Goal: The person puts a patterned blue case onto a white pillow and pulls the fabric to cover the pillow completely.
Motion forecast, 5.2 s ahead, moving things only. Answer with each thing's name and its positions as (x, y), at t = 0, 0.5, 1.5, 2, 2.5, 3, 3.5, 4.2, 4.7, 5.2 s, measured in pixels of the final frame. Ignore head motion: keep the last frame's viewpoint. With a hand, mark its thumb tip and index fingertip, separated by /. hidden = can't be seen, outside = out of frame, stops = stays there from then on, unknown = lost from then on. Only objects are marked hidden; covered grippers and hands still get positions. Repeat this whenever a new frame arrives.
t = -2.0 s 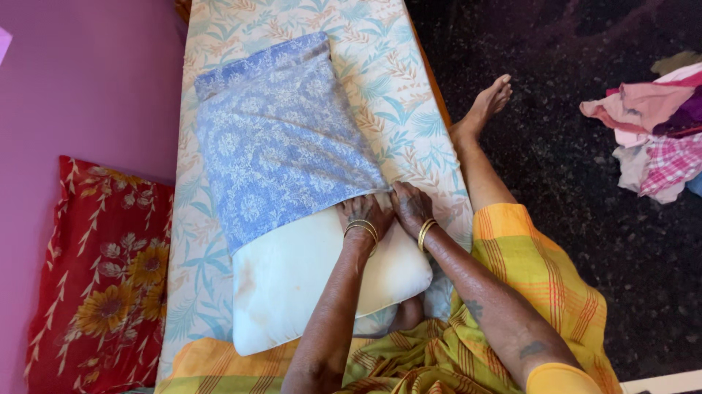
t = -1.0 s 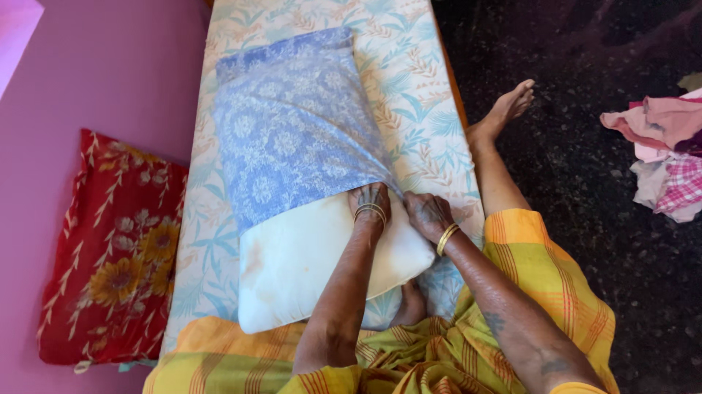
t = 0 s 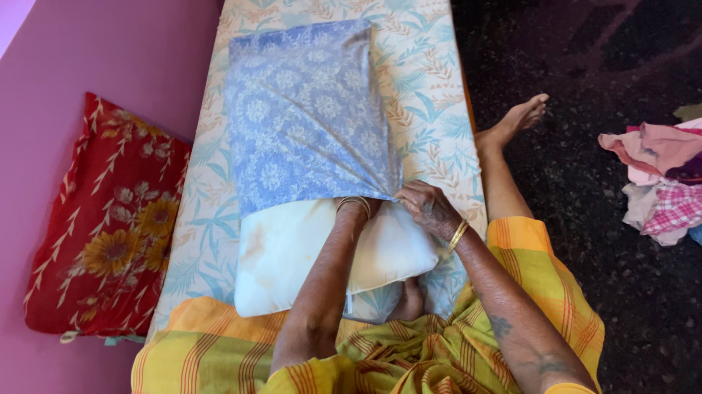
blue patterned pillowcase: (310, 116) (308, 118) (305, 104) (303, 109) (295, 127) (282, 128) (276, 128) (270, 130) stops
white pillow: (311, 252) (313, 244) (347, 244) (350, 239) (334, 250) (339, 251) (317, 253) (344, 233) (350, 224) (348, 232)
left hand: (392, 187)/(371, 166) (391, 187)/(372, 169) (335, 152)/(321, 151) (332, 146)/(320, 144) (296, 194)/(279, 190) (302, 188)/(299, 180) (281, 204)/(267, 194) (253, 207)/(255, 202) (256, 224)/(256, 216) (261, 222)/(250, 211)
right hand: (405, 199)/(400, 196) (391, 194)/(385, 183) (386, 196)/(382, 193) (383, 197)/(382, 194) (336, 206)/(331, 196) (306, 207)/(303, 203) (309, 207)/(304, 202) (290, 234)/(279, 226) (276, 219)/(279, 208) (278, 223)/(293, 215)

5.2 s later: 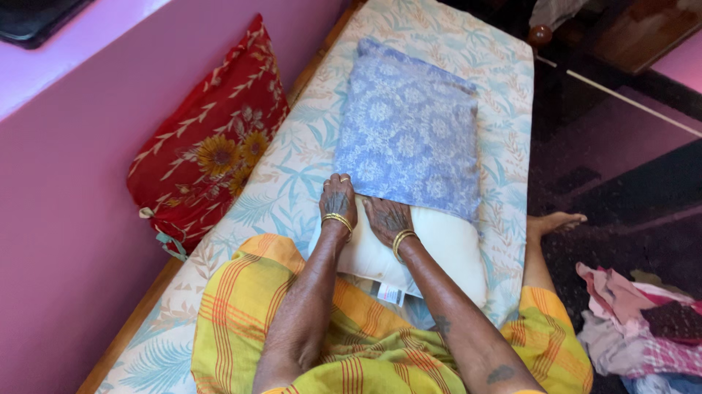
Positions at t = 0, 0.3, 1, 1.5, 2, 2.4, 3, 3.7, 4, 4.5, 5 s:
blue patterned pillowcase: (410, 131) (410, 135) (415, 132) (416, 136) (421, 133) (420, 135) (419, 126) (429, 130) (427, 130) (434, 136) (442, 134)
white pillow: (422, 243) (421, 243) (424, 243) (428, 241) (433, 241) (433, 245) (397, 242) (392, 247) (386, 245) (399, 245) (397, 249)
left hand: (350, 195)/(347, 181) (339, 195)/(332, 183) (339, 186)/(332, 184) (335, 198)/(338, 191) (339, 211)/(343, 208) (350, 206)/(349, 192) (387, 192)/(392, 182) (379, 203)/(390, 199) (382, 205)/(389, 202) (401, 204)/(405, 198) (433, 206)/(441, 198)
right hand: (367, 204)/(373, 205) (367, 208)/(368, 190) (351, 199)/(344, 189) (364, 194)/(364, 186) (362, 194)/(369, 181) (367, 199)/(371, 190) (398, 183)/(418, 173) (395, 193)/(399, 189) (390, 194)/(393, 189) (423, 196)/(431, 192) (417, 206)/(421, 205)

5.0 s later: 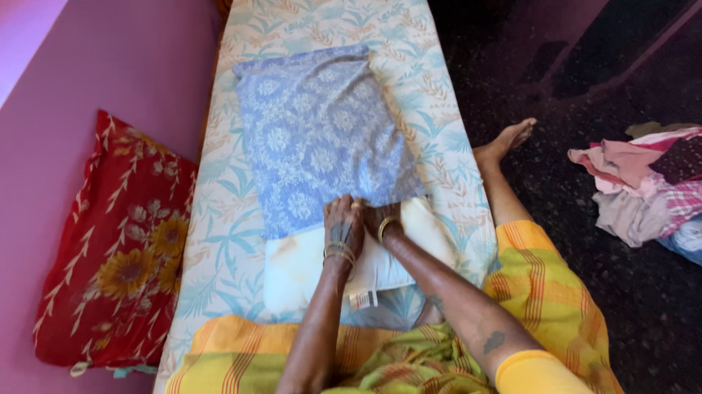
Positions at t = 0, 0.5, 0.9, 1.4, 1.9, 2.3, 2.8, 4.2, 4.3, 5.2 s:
blue patterned pillowcase: (326, 139) (342, 143) (334, 136) (324, 136) (326, 138) (327, 140) (333, 143) (333, 140) (336, 136) (330, 133)
white pillow: (365, 255) (373, 264) (366, 252) (340, 258) (351, 254) (349, 257) (339, 260) (332, 256) (332, 254) (332, 250)
left hand: (358, 212)/(362, 199) (371, 229)/(379, 224) (364, 222)/(364, 214) (404, 233)/(403, 211) (440, 287)/(435, 236) (436, 275)/(429, 223) (414, 250)/(399, 207) (406, 210)/(403, 194) (404, 206)/(401, 192) (407, 198)/(404, 186)
right hand: (362, 204)/(367, 199) (353, 190)/(355, 180) (373, 193)/(373, 177) (408, 200)/(408, 196) (419, 196)/(422, 188) (424, 196)/(426, 196) (424, 204)/(427, 205) (431, 205)/(432, 203) (432, 204)/(433, 202) (427, 210)/(428, 206)

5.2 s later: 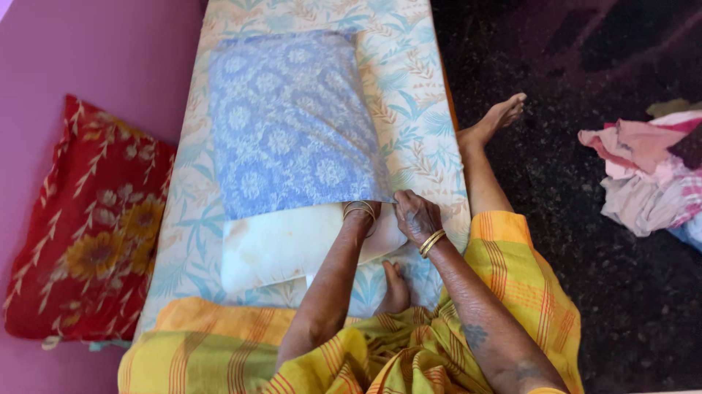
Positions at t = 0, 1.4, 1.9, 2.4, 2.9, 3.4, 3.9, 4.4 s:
blue patterned pillowcase: (296, 124) (285, 144) (276, 158) (270, 162) (258, 158) (252, 169) (276, 152) (275, 153)
white pillow: (304, 243) (305, 246) (278, 260) (315, 270) (315, 252) (307, 264) (338, 236) (356, 227)
left hand: (382, 191)/(380, 178) (357, 205)/(351, 192) (330, 221)/(323, 212) (295, 239)/(277, 221) (302, 231)/(295, 218) (283, 235)/(259, 225) (259, 239)/(253, 225) (268, 228)/(267, 226)
right hand: (398, 205)/(400, 201) (360, 233)/(348, 226) (340, 234)/(335, 230) (281, 230)/(272, 224) (284, 242)/(279, 242) (274, 239)/(267, 236) (254, 224)/(252, 223) (241, 240)/(244, 238)

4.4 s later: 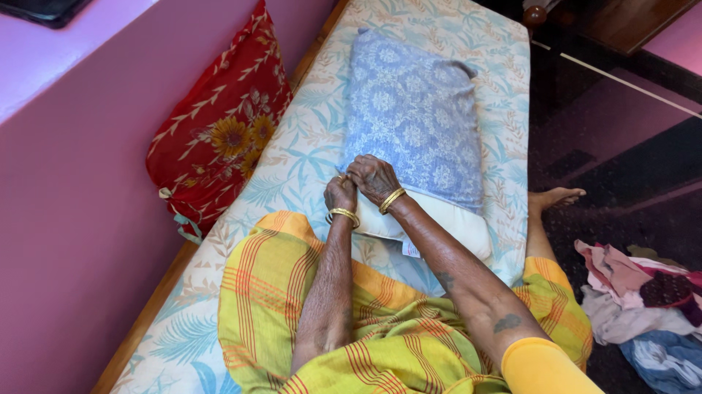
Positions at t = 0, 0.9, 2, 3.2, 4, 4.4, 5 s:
blue patterned pillowcase: (415, 120) (419, 116) (429, 115) (439, 108) (452, 116) (445, 113) (456, 112)
white pillow: (430, 216) (422, 219) (421, 206) (441, 207) (423, 210) (398, 200) (393, 196)
left hand: (352, 179)/(347, 177) (342, 170)/(341, 159) (338, 183)/(337, 184) (405, 179)/(410, 177) (435, 186)/(444, 176) (460, 193)/(462, 191) (460, 199)/(464, 196)
right hand: (352, 173)/(354, 173) (359, 226)/(361, 194) (370, 205)/(373, 176) (402, 197)/(400, 178) (431, 226)/(437, 192) (432, 217)/(440, 194) (428, 216)/(435, 198)

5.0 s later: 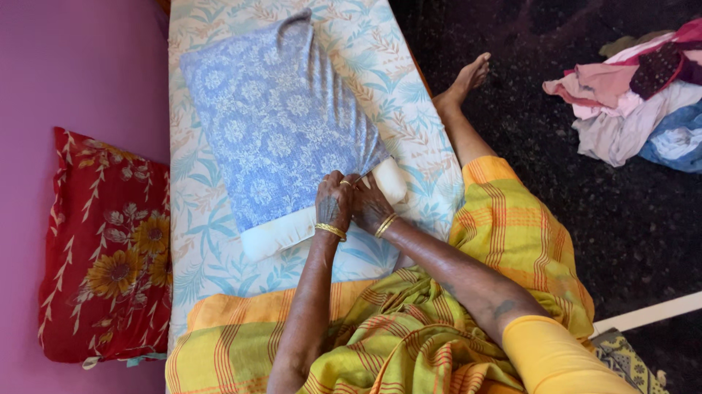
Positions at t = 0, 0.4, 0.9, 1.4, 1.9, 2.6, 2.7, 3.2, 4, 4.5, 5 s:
blue patterned pillowcase: (279, 120) (278, 125) (279, 128) (286, 129) (286, 130) (281, 117) (283, 117) (281, 123) (277, 119) (277, 131) (272, 134)
white pillow: (305, 223) (313, 222) (315, 221) (316, 229) (315, 227) (317, 216) (318, 215) (310, 214) (312, 211) (312, 220) (314, 220)
left hand: (352, 187)/(357, 179) (360, 174)/(364, 159) (374, 161)/(378, 155) (390, 183)/(391, 179) (384, 182)/(381, 177) (370, 203)/(379, 206) (366, 201)/(374, 201) (354, 186)/(354, 181) (368, 186)/(368, 183) (373, 180)/(372, 177) (388, 194)/(383, 184)
right hand: (351, 211)/(344, 191) (378, 219)/(360, 186) (379, 218)/(362, 193) (361, 204)/(355, 188) (372, 212)/(367, 193) (389, 161)/(387, 150) (390, 156)/(388, 151) (394, 183)/(399, 186) (389, 172)/(387, 159) (394, 181)/(393, 180) (396, 187)/(393, 184)

